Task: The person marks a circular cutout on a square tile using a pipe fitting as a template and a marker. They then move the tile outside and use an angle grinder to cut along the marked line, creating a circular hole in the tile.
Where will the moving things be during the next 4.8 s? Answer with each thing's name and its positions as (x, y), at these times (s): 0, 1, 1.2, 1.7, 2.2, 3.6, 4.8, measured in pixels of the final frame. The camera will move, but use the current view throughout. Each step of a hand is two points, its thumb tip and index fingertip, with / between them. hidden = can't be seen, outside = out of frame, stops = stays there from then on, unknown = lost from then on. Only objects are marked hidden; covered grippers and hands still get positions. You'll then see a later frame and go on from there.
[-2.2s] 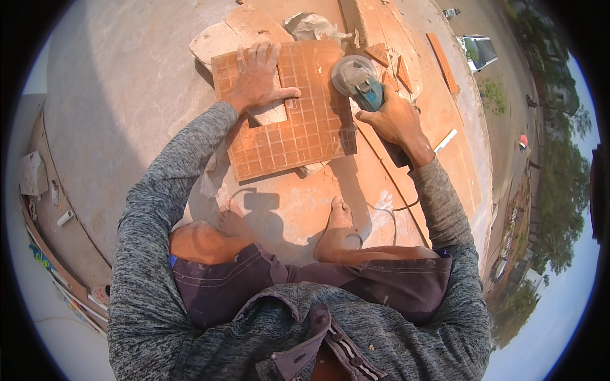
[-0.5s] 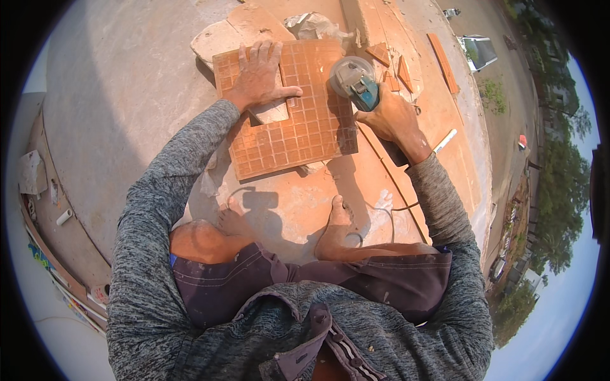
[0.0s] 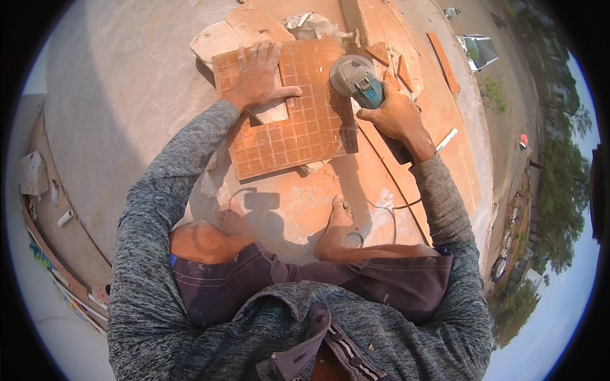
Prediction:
teal angle grinder: (371, 95) (365, 95) (365, 95) (371, 94) (366, 95) (376, 94) (433, 117)
brown square tile with rectangular cutout: (288, 108) (288, 107) (288, 107) (286, 107) (287, 107) (285, 104) (298, 101)
right hand: (364, 114)/(380, 95) (362, 114)/(380, 98) (363, 113)/(380, 98) (365, 113)/(381, 90) (363, 115)/(378, 94) (369, 113)/(386, 89) (431, 113)/(422, 110)

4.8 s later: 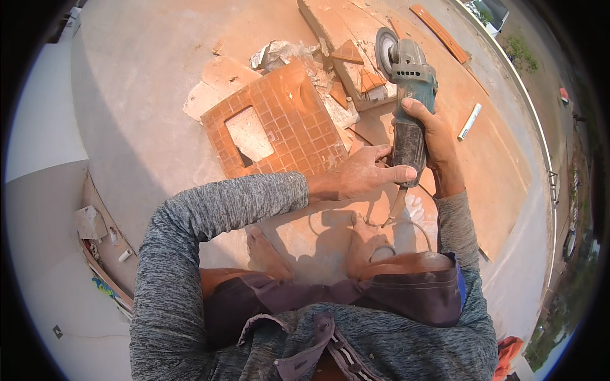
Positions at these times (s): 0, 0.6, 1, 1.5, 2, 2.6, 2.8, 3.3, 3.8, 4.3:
teal angle grinder: (413, 105) (429, 110) (430, 117) (428, 116) (441, 127) (439, 127) (442, 130) (441, 136) stops
brown square tile with rectangular cutout: (276, 130) (276, 130) (276, 130) (276, 130) (278, 134) (276, 133) (281, 127) (216, 100) (217, 123) (207, 121)
left hand: (410, 172)/(402, 162) (433, 173)/(425, 154) (424, 173)/(403, 147) (422, 173)/(398, 142) (301, 188)/(276, 137) (279, 199)/(269, 151) (271, 195)/(263, 142) (167, 121)/(204, 100) (157, 145)/(203, 119) (153, 146)/(197, 122)
right hand: (406, 100)/(403, 99) (425, 112)/(437, 107) (420, 117)/(431, 118) (420, 117)/(418, 119) (440, 124)/(435, 120) (443, 126)/(431, 125) (442, 129)/(431, 130) (434, 139)/(437, 143) (433, 141)/(439, 145) (428, 146)/(448, 145)

